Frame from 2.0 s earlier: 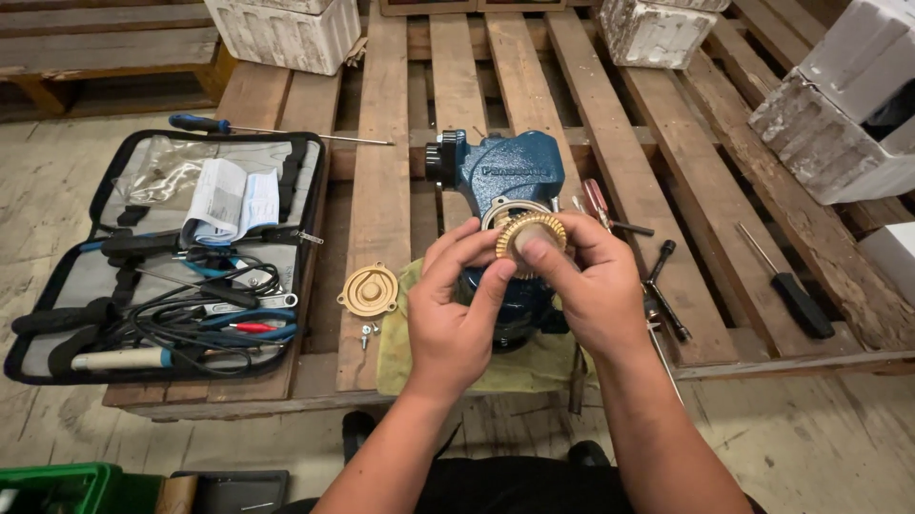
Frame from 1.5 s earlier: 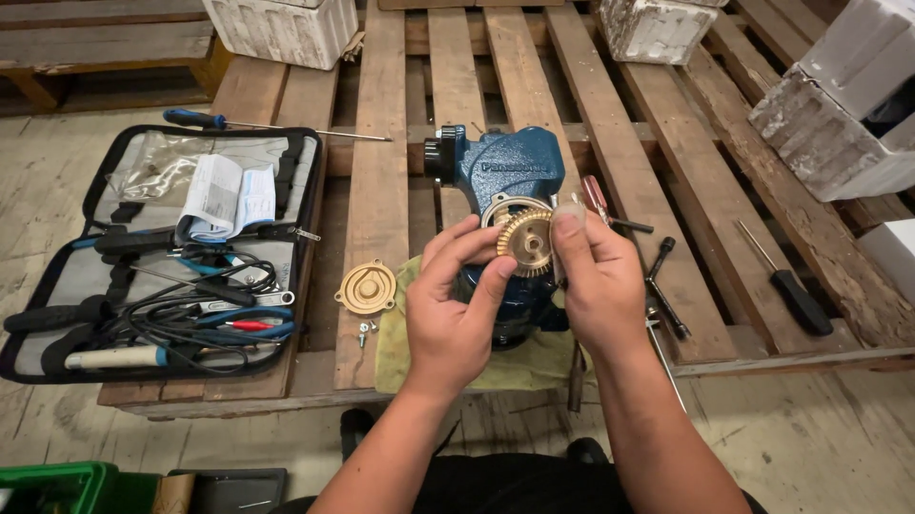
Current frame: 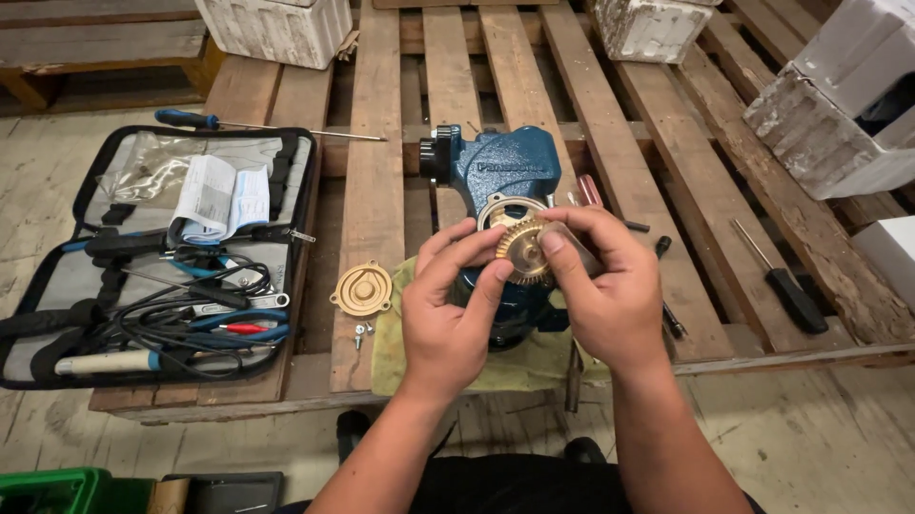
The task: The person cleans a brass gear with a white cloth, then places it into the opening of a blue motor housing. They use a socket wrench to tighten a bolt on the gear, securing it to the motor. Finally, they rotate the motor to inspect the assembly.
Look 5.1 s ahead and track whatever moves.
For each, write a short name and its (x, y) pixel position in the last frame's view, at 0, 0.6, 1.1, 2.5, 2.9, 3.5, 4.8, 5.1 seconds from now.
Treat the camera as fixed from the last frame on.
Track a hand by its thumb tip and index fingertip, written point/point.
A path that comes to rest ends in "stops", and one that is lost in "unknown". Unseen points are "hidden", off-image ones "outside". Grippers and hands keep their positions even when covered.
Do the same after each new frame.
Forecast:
brass impeller gear: (528, 251) (531, 255) (513, 263) (520, 248) stops
small beige sandpaper piece: (563, 243) (601, 221) (568, 284) (562, 234) stops
left hand: (509, 263)/(497, 230) (508, 265)/(496, 241) (494, 280)/(505, 284) (522, 273)/(496, 215) (523, 275)/(499, 220) (524, 275)/(499, 216) (524, 278)/(502, 225) (521, 276)/(502, 225)
right hand: (540, 232)/(535, 215) (602, 217)/(615, 169) (575, 254)/(540, 252) (553, 239)/(554, 221) (550, 242)/(548, 226) (554, 240)/(550, 225) (559, 236)/(556, 263) (556, 240)/(556, 259)

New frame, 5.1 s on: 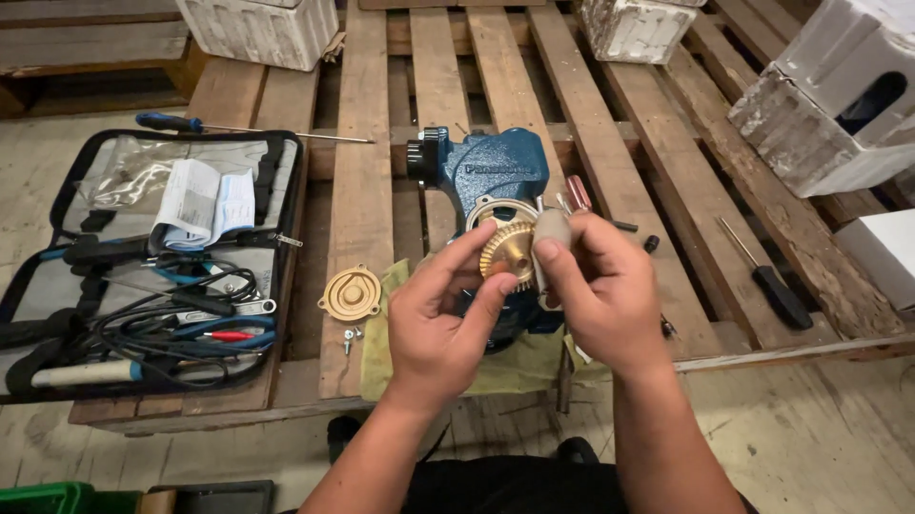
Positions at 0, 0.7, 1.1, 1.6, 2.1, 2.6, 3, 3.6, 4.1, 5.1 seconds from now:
brass impeller gear: (512, 256) (512, 256) (512, 257) (513, 258) (513, 260) (513, 258) (513, 258) (515, 262) (515, 265) (522, 287)
small beige sandpaper piece: (550, 238) (550, 241) (549, 245) (551, 247) (557, 240) (554, 256) (588, 221) (559, 251) (557, 240) (553, 267)
left hand: (511, 279)/(491, 228) (511, 280)/(489, 229) (510, 280)/(491, 228) (512, 278)/(486, 225) (509, 277)/(486, 224) (509, 278)/(485, 224) (506, 277)/(483, 222) (512, 280)/(491, 226) (511, 280)/(491, 227) (520, 297)/(509, 247)
right hand: (545, 242)/(546, 261) (543, 248)/(546, 270) (543, 256)/(531, 249) (535, 251)/(529, 265) (544, 245)/(535, 268) (534, 258)/(529, 254) (579, 229)/(578, 212) (537, 253)/(539, 278) (540, 249)/(547, 286) (551, 273)/(542, 250)

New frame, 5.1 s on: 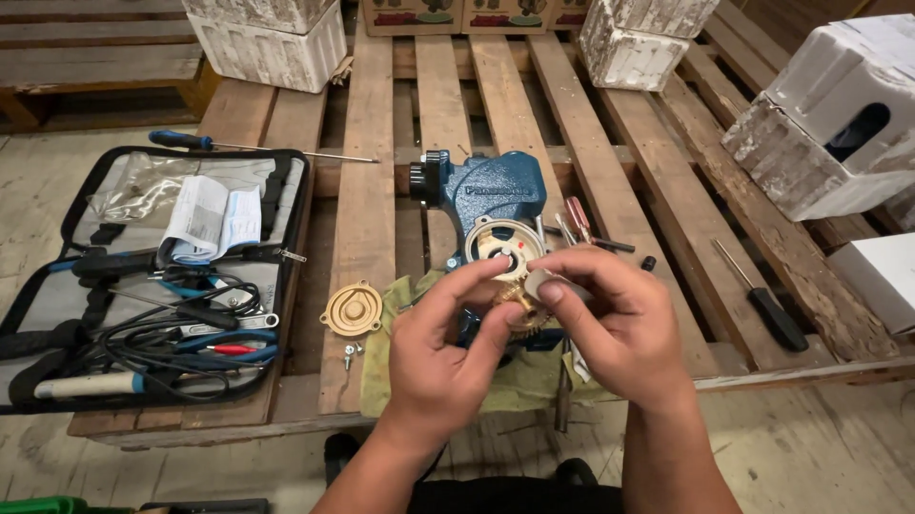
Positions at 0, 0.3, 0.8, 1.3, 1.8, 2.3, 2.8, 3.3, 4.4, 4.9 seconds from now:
brass impeller gear: (520, 301) (523, 304) (509, 289) (499, 277) (505, 276) (471, 252) (418, 230) (344, 241) (481, 252) (480, 253)
small beige sandpaper piece: (550, 283) (545, 280) (563, 261) (552, 272) (550, 274) (638, 253) (569, 278) stops
left hand: (519, 311)/(508, 263) (516, 308)/(513, 267) (495, 287)/(480, 247) (488, 290)/(468, 241) (499, 293)/(482, 247) (465, 270)/(454, 240) (439, 259)/(393, 212) (358, 279)/(314, 208) (495, 280)/(457, 230) (490, 280)/(453, 234)
right hand: (548, 289)/(539, 266) (542, 288)/(537, 267) (557, 260)/(556, 248) (544, 277)/(557, 256) (533, 282)/(531, 250) (646, 250)/(641, 236) (582, 257)/(589, 245) (568, 251)/(567, 246) (636, 288)/(625, 279) (696, 345)/(700, 347)

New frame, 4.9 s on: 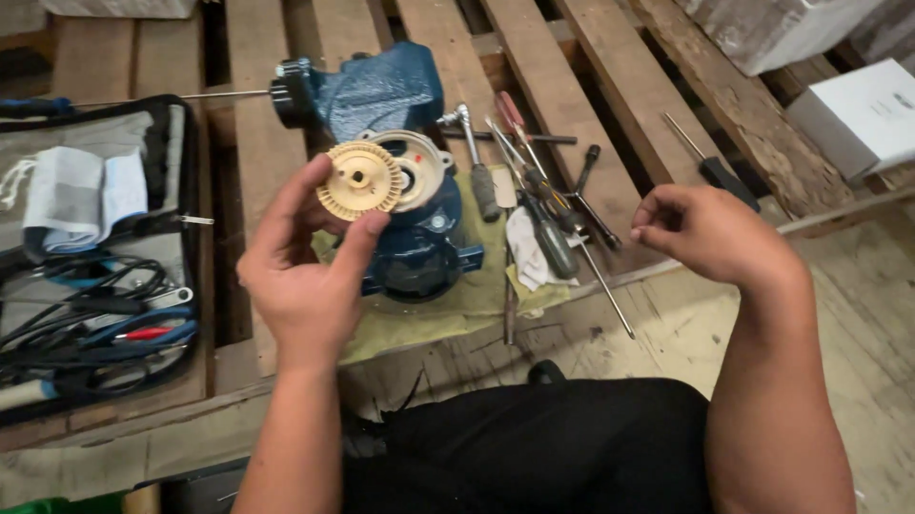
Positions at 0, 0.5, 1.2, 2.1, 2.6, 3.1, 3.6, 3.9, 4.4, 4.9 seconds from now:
white cloth: (529, 250) (529, 250) (526, 238) (579, 194) (646, 242) (634, 313) (615, 315) (612, 315) (607, 286) (601, 252)
dark green-handled screwdriver: (548, 233) (548, 233) (548, 233) (548, 233) (548, 233) (568, 244) (567, 235) (545, 225) (499, 181) (484, 157)
right hand: (638, 235)/(642, 236) (650, 219)/(653, 222) (519, 271)/(532, 248) (613, 172)/(608, 165) (724, 192)/(701, 206) (579, 284)/(603, 265) (567, 255)/(602, 252) (565, 230)/(583, 253) (499, 201)/(524, 197) (594, 102)/(589, 100)

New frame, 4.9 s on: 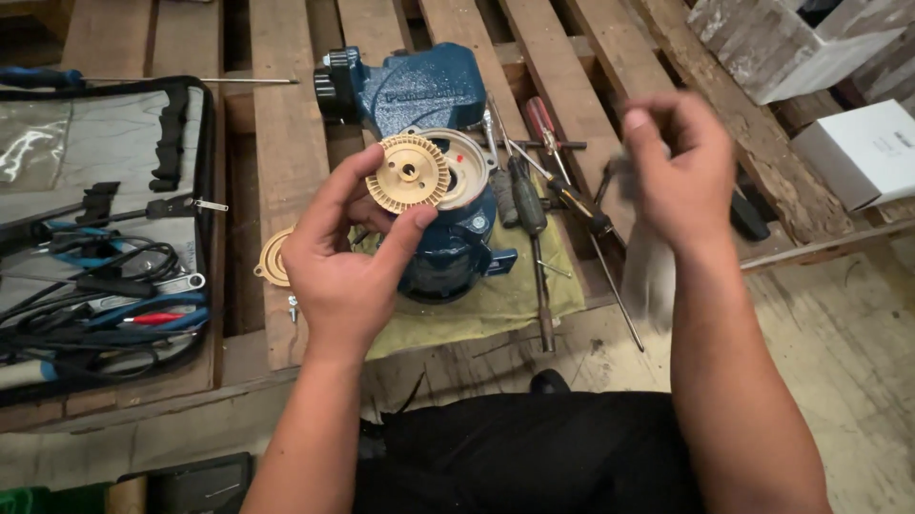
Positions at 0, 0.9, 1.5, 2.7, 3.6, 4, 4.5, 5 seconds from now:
brass impeller gear: (407, 174) (391, 169) (424, 140) (438, 165) (449, 173) (449, 174) (448, 172) (439, 172)
white cloth: (648, 260) (592, 240) stops
small metal nail: (553, 267) hidden hidden (595, 214) (618, 190) (634, 175) (604, 192) (449, 96)
left hand: (425, 208)/(374, 155) (395, 194)/(359, 147) (453, 180)/(406, 115) (434, 162)/(427, 155) (436, 172)/(453, 168) (430, 181)/(450, 177) (440, 180)/(440, 172) (478, 126)/(473, 62)
right hand: (636, 115)/(629, 113) (567, 278)/(566, 281) (571, 259)/(572, 250) (600, 223)/(581, 218) (636, 201)/(615, 192) (646, 194)/(651, 171) (621, 189)/(612, 179) (464, 100)/(461, 93)

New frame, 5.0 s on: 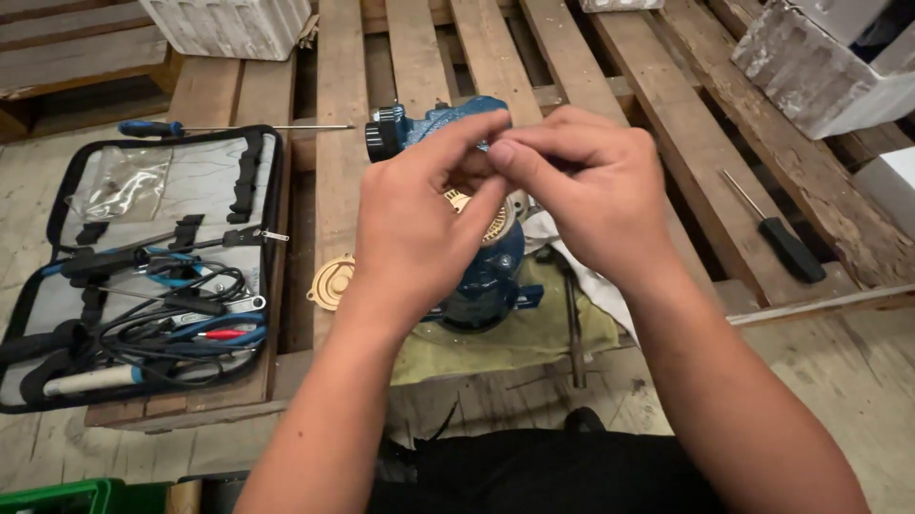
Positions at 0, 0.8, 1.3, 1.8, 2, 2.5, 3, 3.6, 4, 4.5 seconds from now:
ratchet socket wrench: (532, 191) (527, 186) (533, 148) (608, 104) (683, 93) (758, 131) (782, 111) (555, 200) (548, 180) (511, 200)
small metal nail: (485, 147) (446, 146) (444, 155) (442, 157) (449, 160) (469, 160) (480, 166) hidden hidden hidden
left hand: (508, 174)/(505, 120) (461, 160)/(459, 147) (455, 170)/(457, 159) (452, 171)/(454, 162) (454, 177)/(458, 165) (473, 177)/(476, 165) (477, 184)/(480, 173) (477, 184)/(478, 185) (474, 186)/(483, 184) (476, 190)/(479, 174)
right hand: (496, 152)/(495, 145) (536, 188)/(542, 187) (538, 166)/(534, 184) (599, 116)/(585, 112) (682, 102)/(657, 101) (732, 172)/(734, 111) (746, 153)/(772, 77) (581, 240)/(561, 180) (592, 224)/(549, 157) (548, 229)/(510, 163)

